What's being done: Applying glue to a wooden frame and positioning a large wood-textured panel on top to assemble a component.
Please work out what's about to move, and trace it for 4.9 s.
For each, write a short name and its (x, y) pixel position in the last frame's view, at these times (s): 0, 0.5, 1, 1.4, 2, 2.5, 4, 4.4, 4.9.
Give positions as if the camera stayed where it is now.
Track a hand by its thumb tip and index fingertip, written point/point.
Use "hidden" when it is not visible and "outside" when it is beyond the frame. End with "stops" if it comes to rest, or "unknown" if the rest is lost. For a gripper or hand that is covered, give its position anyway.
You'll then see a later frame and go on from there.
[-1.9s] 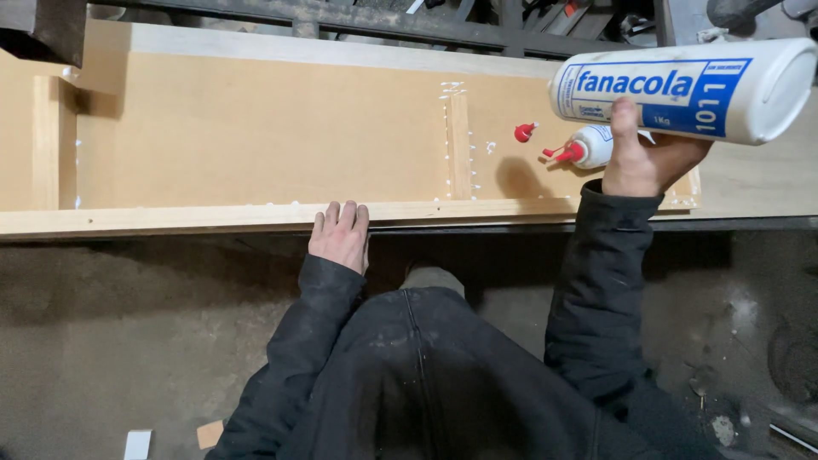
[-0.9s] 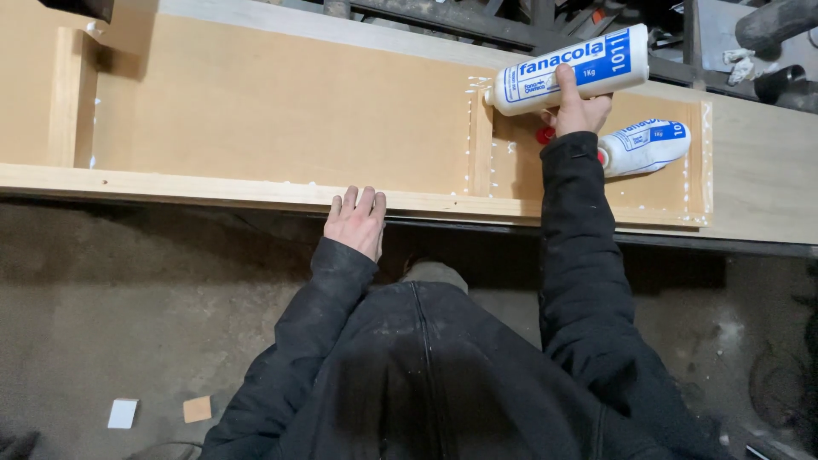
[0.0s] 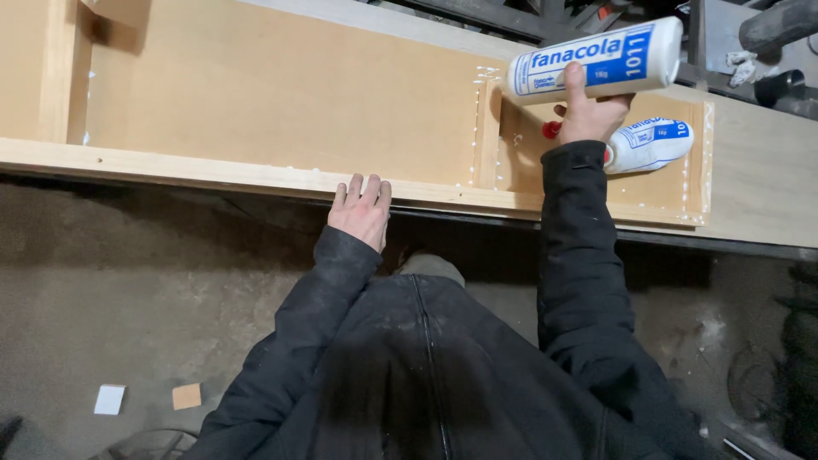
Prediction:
large cylindrical white Fanacola glue bottle: (593, 63) (596, 63) (587, 66) (571, 70) (565, 102) (558, 122) (564, 192) (591, 203) (563, 200)
right hand: (574, 66)/(608, 65) (566, 73)/(598, 70) (551, 78)/(587, 66) (535, 89)/(581, 71) (534, 117)/(581, 100) (524, 142)/(578, 118) (532, 204)/(588, 178) (553, 208)/(602, 185) (526, 215)/(596, 188)

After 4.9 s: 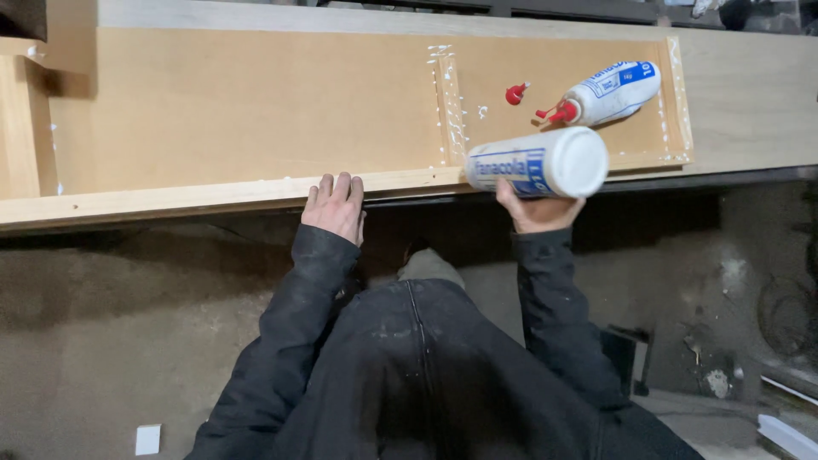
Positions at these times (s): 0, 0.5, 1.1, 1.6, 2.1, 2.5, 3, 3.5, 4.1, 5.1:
large cylindrical white Fanacola glue bottle: (536, 165) (572, 155) (637, 154) (673, 152) (702, 152) (738, 159) (753, 155) (759, 149) (714, 135) (636, 137)
left hand: (360, 214)/(354, 178) (361, 211)/(355, 177) (367, 209)/(359, 186) (367, 207)/(358, 192) (372, 204)/(362, 190) (370, 207)/(357, 194) (364, 209)/(351, 189) (367, 207)/(356, 186) (372, 203)/(359, 182) (386, 207)/(380, 172)
right hand: (501, 187)/(567, 147) (537, 171)/(595, 142) (600, 164)/(639, 141) (634, 160)/(682, 138) (668, 160)/(710, 142) (706, 160)/(748, 146) (722, 154)/(754, 143) (729, 150)/(759, 143) (687, 147)/(704, 142) (620, 147)/(641, 143)

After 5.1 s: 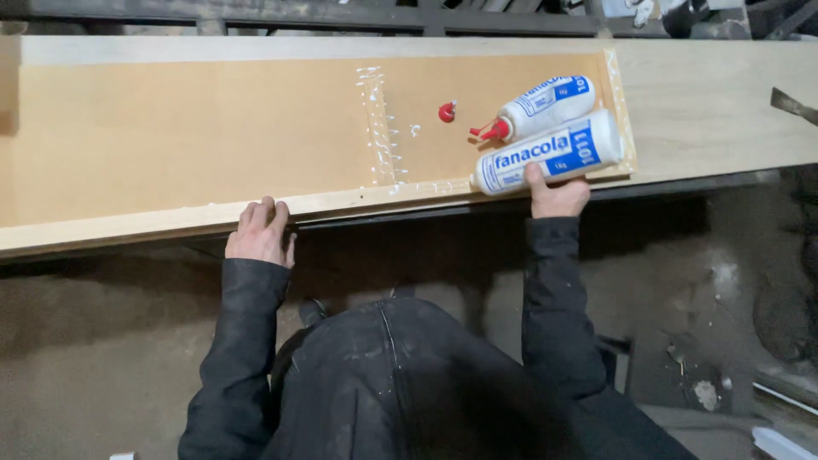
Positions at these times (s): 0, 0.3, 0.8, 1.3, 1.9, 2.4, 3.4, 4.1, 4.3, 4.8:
large cylindrical white Fanacola glue bottle: (547, 155) (542, 160) (511, 166) (503, 161) (456, 159) (437, 159) (417, 154) (334, 178) (338, 176) (305, 181)
left hand: (292, 235)/(281, 201) (294, 238)/(286, 204) (290, 240)/(286, 206) (287, 240)/(285, 202) (287, 241)/(287, 201) (274, 230)/(271, 202) (254, 242)/(245, 213) (131, 251)/(121, 224) (127, 257)/(128, 223) (128, 243)/(132, 225)
right hand: (530, 165)/(554, 160) (521, 171)/(544, 155) (489, 182)/(511, 161) (474, 177)/(505, 146) (428, 179)/(458, 153) (404, 182)/(436, 156) (385, 184)/(415, 146) (305, 211)/(349, 168) (304, 205)/(361, 172) (276, 215)/(314, 180)

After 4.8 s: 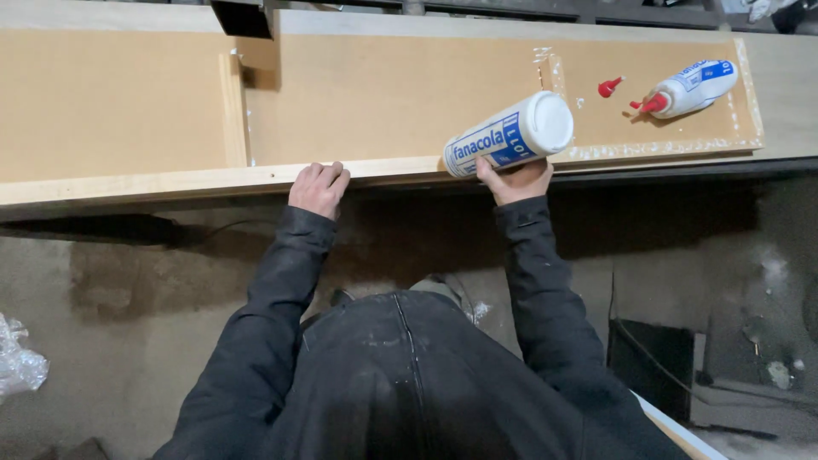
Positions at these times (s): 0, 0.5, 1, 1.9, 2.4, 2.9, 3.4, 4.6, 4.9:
large cylindrical white Fanacola glue bottle: (507, 137) (518, 131) (512, 139) (499, 130) (443, 128) (436, 134) (395, 123) (311, 133) (284, 141)
left hand: (336, 188)/(344, 172) (337, 191)/(346, 176) (333, 191)/(345, 174) (333, 190)/(345, 172) (329, 201)/(333, 183) (170, 199)/(164, 183) (148, 197)/(152, 179) (152, 193)/(152, 180) (157, 190)/(158, 180)
right hand: (478, 165)/(509, 138) (488, 153)/(522, 128) (479, 160)/(512, 131) (470, 153)/(495, 128) (421, 157)/(440, 135) (401, 147)/(435, 124) (363, 143)/(402, 127) (283, 160)/(312, 140) (253, 168)/(281, 134)

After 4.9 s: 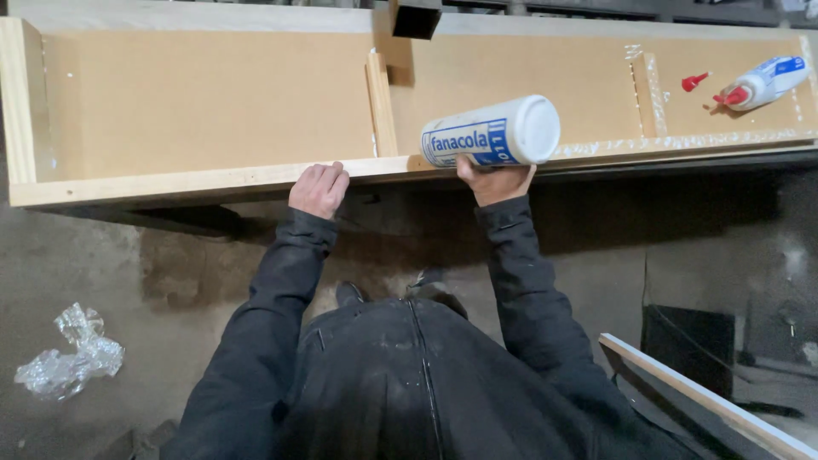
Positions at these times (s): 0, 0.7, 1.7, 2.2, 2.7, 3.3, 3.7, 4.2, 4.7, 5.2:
large cylindrical white Fanacola glue bottle: (488, 134) (484, 121) (452, 132) (427, 96) (405, 52) (381, 42) (391, 70) (414, 61) (426, 80) (426, 104)
left hand: (337, 178)/(342, 169) (341, 184)/(344, 173) (342, 191)/(345, 175) (241, 186)/(244, 160) (233, 187)/(237, 164) (237, 192)/(242, 166) (232, 186)/(237, 160) (236, 191)/(241, 164) (240, 192)/(244, 169) (236, 190)/(238, 164)
right hand: (456, 159)/(482, 128) (454, 150)/(478, 123) (429, 165)/(450, 125) (396, 117)/(421, 89) (372, 78)/(409, 55) (351, 62)/(378, 41) (359, 87)/(389, 63) (381, 84)/(418, 61) (394, 97)/(431, 64) (400, 129)/(437, 92)

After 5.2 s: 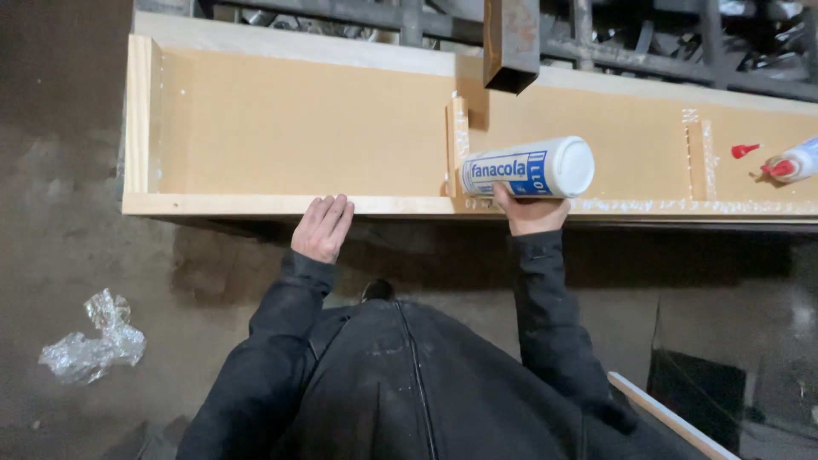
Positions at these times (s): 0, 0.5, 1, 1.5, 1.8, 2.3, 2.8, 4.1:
large cylindrical white Fanacola glue bottle: (527, 170) (425, 153) outside (217, 7) (203, 61) (203, 37) outside (195, 101)
left hand: (342, 223)/(349, 201) (321, 235)/(323, 214) (210, 205)/(184, 171) (205, 207)/(183, 173) (205, 206)/(186, 172) (204, 199)/(187, 167) (205, 194)/(189, 162) (206, 196)/(191, 169)
right hand: (497, 188)/(538, 161) (390, 181)/(421, 141) (180, 18)/outside (191, 37)/(217, 13) (185, 91)/(207, 61) (201, 39)/(220, 25) (174, 32)/(203, 10) (172, 131)/(196, 92)

